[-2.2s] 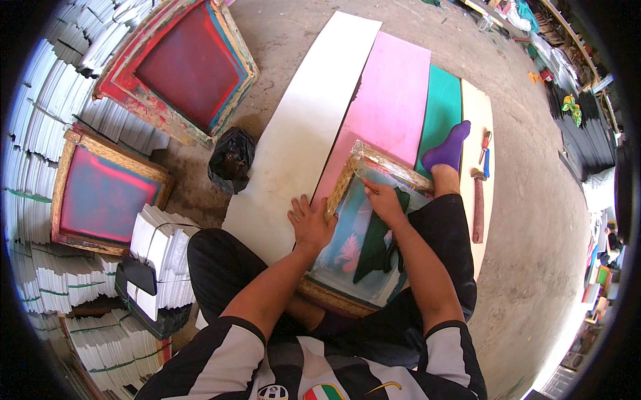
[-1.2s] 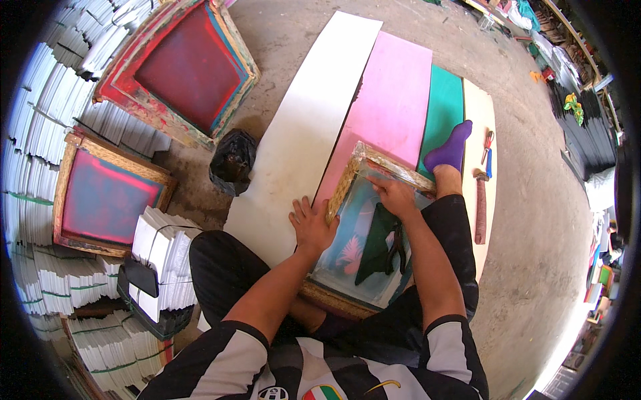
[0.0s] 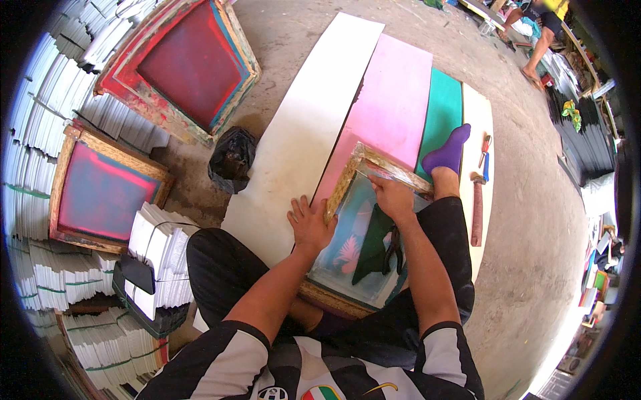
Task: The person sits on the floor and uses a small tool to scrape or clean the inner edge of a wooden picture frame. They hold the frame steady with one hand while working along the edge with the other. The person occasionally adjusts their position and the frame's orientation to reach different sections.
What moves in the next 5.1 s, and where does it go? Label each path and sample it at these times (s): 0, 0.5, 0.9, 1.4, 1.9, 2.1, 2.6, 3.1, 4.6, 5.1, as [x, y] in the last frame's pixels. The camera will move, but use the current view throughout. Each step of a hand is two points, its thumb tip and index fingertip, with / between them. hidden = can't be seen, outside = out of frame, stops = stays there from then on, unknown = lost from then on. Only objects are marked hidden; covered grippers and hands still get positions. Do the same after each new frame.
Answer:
small red-handled screwdriver: [375, 182] [374, 183] [373, 184] [374, 185] [373, 185] [374, 185] [372, 184] [371, 187] [362, 193] [364, 191]
right hand: [375, 185]/[372, 178] [376, 188]/[371, 177] [373, 190]/[370, 180] [375, 190]/[369, 176] [374, 188]/[370, 179] [374, 190]/[374, 179] [372, 187]/[372, 177] [369, 189]/[367, 180] [362, 198]/[360, 187] [361, 196]/[360, 184]

